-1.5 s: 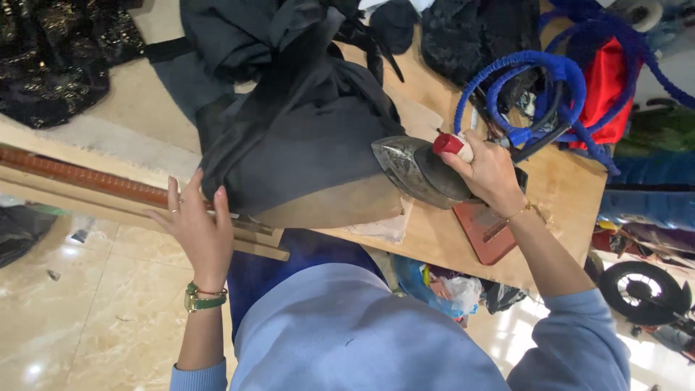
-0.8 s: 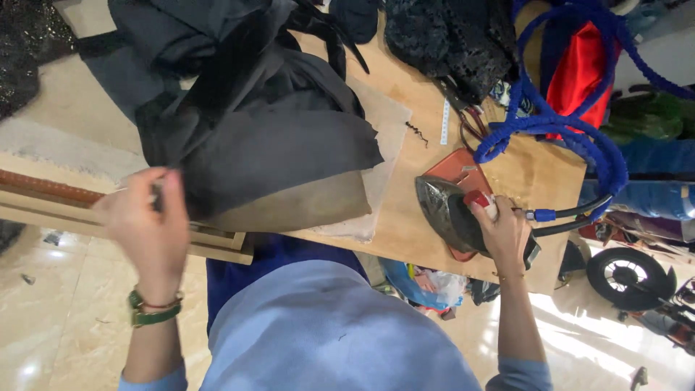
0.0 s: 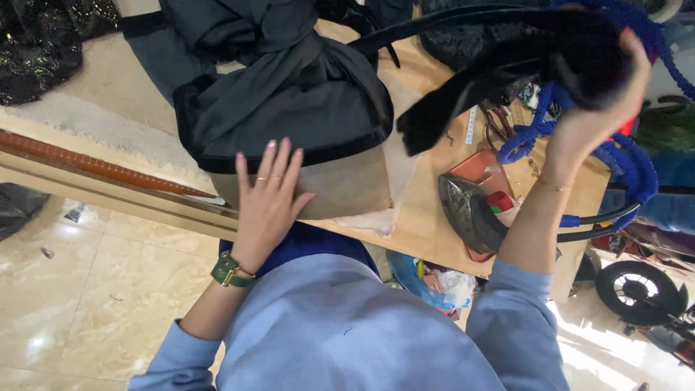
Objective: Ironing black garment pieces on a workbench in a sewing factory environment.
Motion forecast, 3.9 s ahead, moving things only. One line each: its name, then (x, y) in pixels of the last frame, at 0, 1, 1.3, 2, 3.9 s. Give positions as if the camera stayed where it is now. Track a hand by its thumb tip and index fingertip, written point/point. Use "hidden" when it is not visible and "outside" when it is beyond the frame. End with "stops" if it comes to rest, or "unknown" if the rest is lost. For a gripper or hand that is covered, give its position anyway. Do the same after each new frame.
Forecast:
black long-sleeved garment: (271, 98) (271, 98) (271, 98) (205, 121) outside
long black velvet fabric strip: (532, 60) (319, 130) (298, 138) (435, 84) (435, 84)
left hand: (316, 195)/(307, 154) (259, 161)/(262, 154) (222, 146)/(230, 148) (316, 207)/(307, 208) (258, 117)/(230, 66)
right hand: (578, 63)/(621, 40) (382, 107)/(383, 113) (363, 117)/(363, 123) (319, 27)/(322, 1) unknown

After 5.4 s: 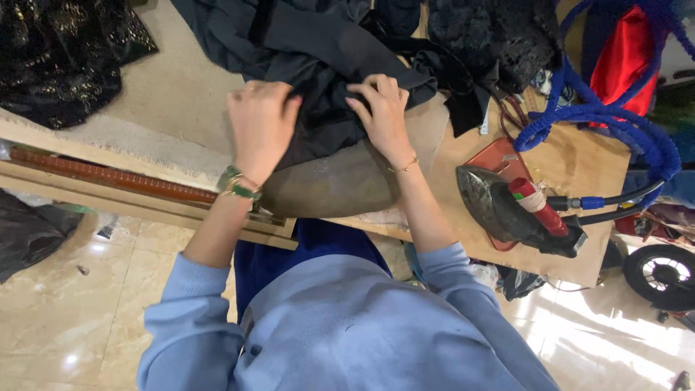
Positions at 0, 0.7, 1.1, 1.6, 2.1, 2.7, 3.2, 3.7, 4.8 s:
black long-sleeved garment: (315, 76) (277, 60) (262, 89) (188, 44) (243, 87) (341, 159) (327, 155) (303, 146) (319, 150)
left hand: (294, 96)/(286, 95) (178, 23)/outside (158, 75)/(170, 73) (135, 68)/(128, 53) outside (426, 126)/(446, 99) (312, 169)/(348, 154) (370, 200)/(377, 184) (381, 214)/(393, 173)
right hand: (351, 95)/(351, 88) (393, 56)/(402, 45) (354, 79)/(362, 86) (238, 114)/(247, 96) (289, 226)/(316, 228) (408, 234)/(401, 236) (370, 226)/(370, 208) (381, 126)/(401, 119) (375, 199)/(391, 149)

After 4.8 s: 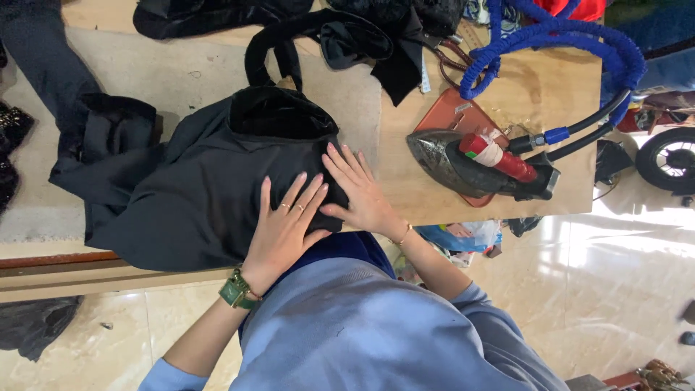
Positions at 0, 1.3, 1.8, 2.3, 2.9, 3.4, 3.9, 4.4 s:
long black velvet fabric strip: (364, 46) (371, 67) (358, 47) (309, 60) (332, 90) (329, 155) (318, 179) (272, 191)
left hand: (330, 229)/(328, 185) (341, 52)/(336, 6) (284, 0)/(267, 14) unknown

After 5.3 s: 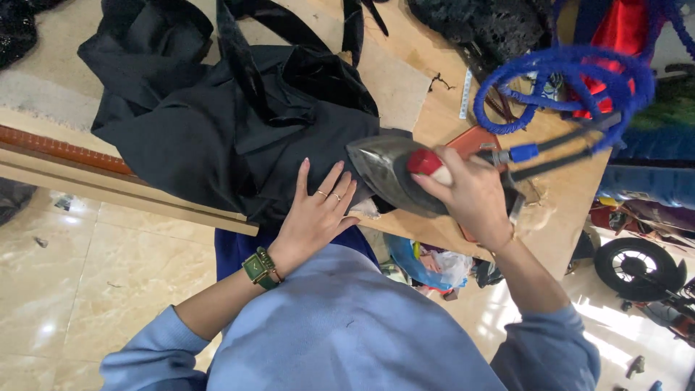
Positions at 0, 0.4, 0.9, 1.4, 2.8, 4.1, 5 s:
steam iron with red handle: (424, 177) (393, 166) (400, 150) (405, 170) (410, 141) (500, 191) (499, 199)
long black velvet fabric strip: (320, 147) (320, 147) (320, 147) (320, 147) (320, 147) (359, 148) (451, 22)
left hand: (362, 216)/(356, 182) (354, 221)/(348, 201) (351, 219)/(346, 208) (346, 216)/(344, 209) (338, 215)/(336, 210) (376, 197)/(369, 197) (331, 158)/(322, 144)
right hand: (418, 177)/(435, 155) (393, 167)/(413, 148) (399, 154)/(421, 136) (405, 180)/(424, 158) (398, 150)/(419, 127) (478, 187)/(505, 155) (438, 42)/(446, 24)

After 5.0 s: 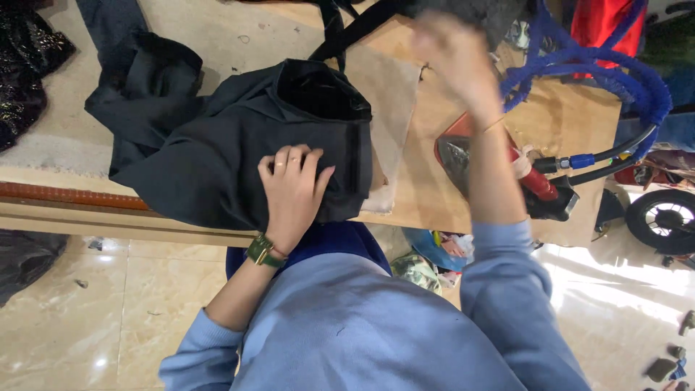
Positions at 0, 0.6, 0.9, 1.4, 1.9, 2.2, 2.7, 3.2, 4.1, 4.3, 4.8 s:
black long-sleeved garment: (233, 152) (218, 154) (243, 176) (255, 197) (240, 183) (251, 197) (245, 198) (191, 204) (265, 141) (257, 139) (267, 161)
long black velvet fabric strip: (424, 13) (349, 48) stops
left hand: (331, 163)/(320, 152) (295, 155)/(289, 153) (229, 130)/(231, 116) (271, 164)/(276, 160) (238, 133)/(240, 139) (207, 143)/(218, 135) (245, 155)/(249, 144) (113, 180)/(142, 173) (346, 196)/(355, 161) (337, 210)/(342, 162) (348, 170)/(345, 121)
right hand: (418, 31)/(423, 12) (342, 139)/(339, 125) (369, 213)/(362, 202) (331, 207)/(336, 185) (322, 209)/(324, 184) (380, 228)/(386, 223) (369, 215)/(365, 214) (287, 272)/(299, 264) (370, 106)/(372, 102) (346, 91)/(347, 98) (354, 146)/(357, 112)

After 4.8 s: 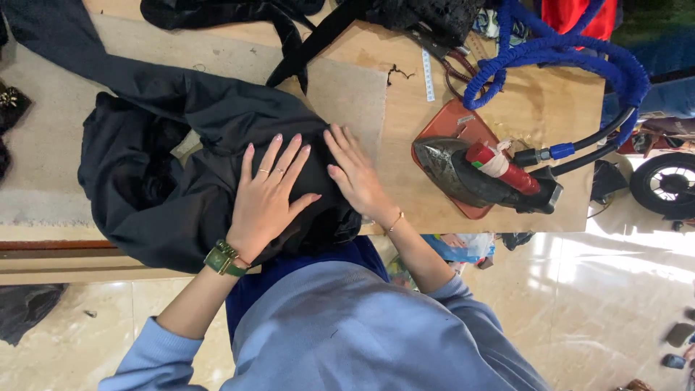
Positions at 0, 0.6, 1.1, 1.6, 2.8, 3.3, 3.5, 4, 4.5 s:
long black velvet fabric strip: (353, 13) (353, 13) outside outside (264, 78) (236, 123) (279, 55) hidden (335, 223)
left hand: (320, 193)/(310, 146) (336, 195)/(329, 149) (337, 192)/(328, 148) (263, 55)/(294, 45) (166, 27)/outside unknown
right hand: (325, 167)/(323, 132) (369, 105)/(369, 76) outside (319, 51)/(316, 49) outside (322, 68)/(320, 54) (412, 9)/outside (552, 186)/(582, 154) (431, 163)/(430, 152)

